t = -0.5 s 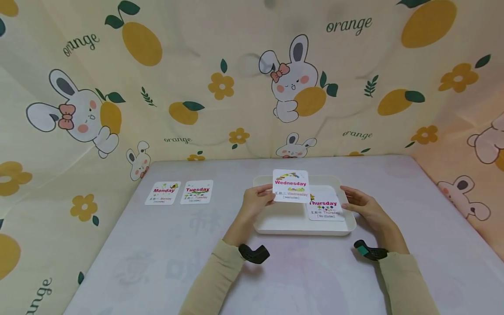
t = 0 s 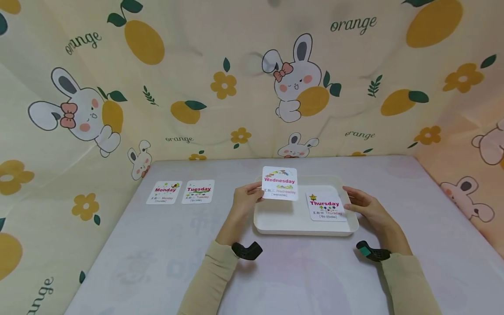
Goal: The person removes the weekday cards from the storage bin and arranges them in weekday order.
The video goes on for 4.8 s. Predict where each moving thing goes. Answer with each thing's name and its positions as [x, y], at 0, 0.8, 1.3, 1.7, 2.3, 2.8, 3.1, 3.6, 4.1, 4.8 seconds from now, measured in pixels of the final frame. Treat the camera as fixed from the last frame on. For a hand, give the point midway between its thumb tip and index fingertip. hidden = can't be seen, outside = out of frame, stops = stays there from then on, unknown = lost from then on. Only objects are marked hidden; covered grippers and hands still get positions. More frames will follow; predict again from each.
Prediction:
Wednesday flashcard: [280, 184] [246, 172] [235, 173] [233, 178] [233, 187] stops
left hand: [268, 187] [237, 180] [226, 181] [225, 185] [225, 193] [224, 193] [224, 193] [223, 193] [226, 186] [249, 184]

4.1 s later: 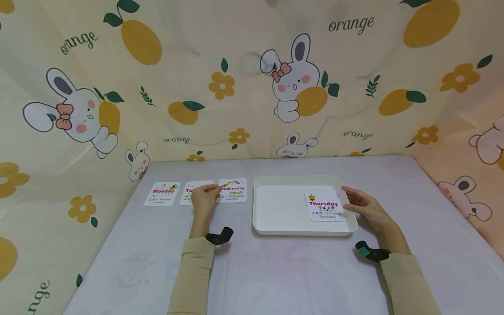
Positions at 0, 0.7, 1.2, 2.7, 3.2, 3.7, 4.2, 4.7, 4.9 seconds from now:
left hand: [225, 186] [248, 184] [270, 188] [310, 203] [312, 202] [315, 203] [317, 206] [313, 206] [312, 206]

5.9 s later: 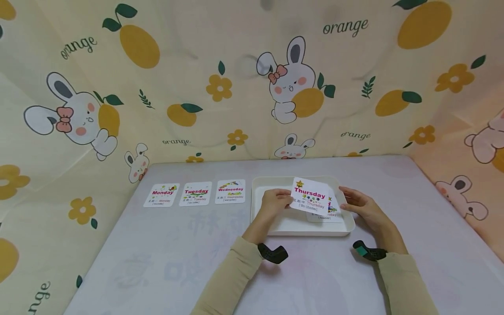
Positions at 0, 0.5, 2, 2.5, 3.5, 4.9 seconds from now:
Thursday flashcard: [310, 197] [299, 193] [224, 183] [201, 186] [155, 207] [145, 229]
left hand: [297, 196] [285, 190] [210, 183] [187, 186] [142, 210] [130, 232]

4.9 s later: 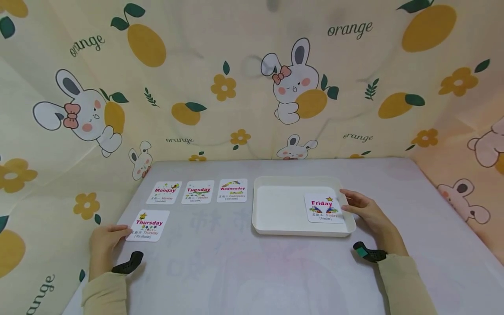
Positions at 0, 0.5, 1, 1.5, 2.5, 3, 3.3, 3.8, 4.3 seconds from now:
left hand: [132, 228] [140, 218] [175, 204] [216, 201] [284, 204] [301, 205] [307, 205] [309, 201] [311, 205]

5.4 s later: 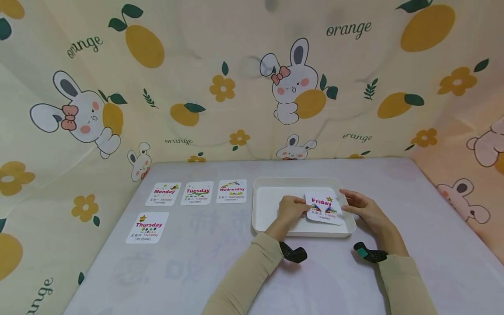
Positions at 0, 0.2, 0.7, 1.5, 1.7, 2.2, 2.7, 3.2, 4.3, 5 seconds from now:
Friday flashcard: [323, 205] [320, 204] [318, 204] [313, 201] [310, 200] [302, 201] [291, 201] [271, 201] [228, 203] [204, 214]
left hand: [313, 205] [311, 205] [309, 204] [302, 200] [299, 199] [291, 199] [279, 199] [261, 199] [217, 203] [196, 213]

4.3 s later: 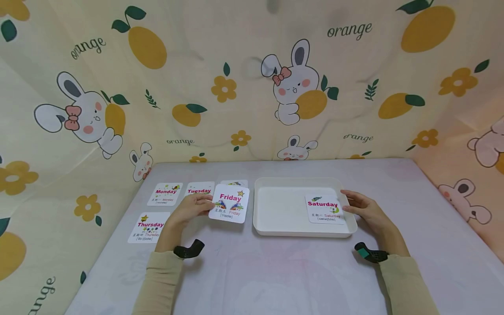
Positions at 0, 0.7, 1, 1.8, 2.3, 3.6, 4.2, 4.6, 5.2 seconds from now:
Friday flashcard: [229, 203] [206, 214] [199, 218] [192, 224] stops
left hand: [219, 203] [197, 213] [190, 219] [182, 225] [179, 226] [220, 206] [248, 204] [265, 204] [295, 207]

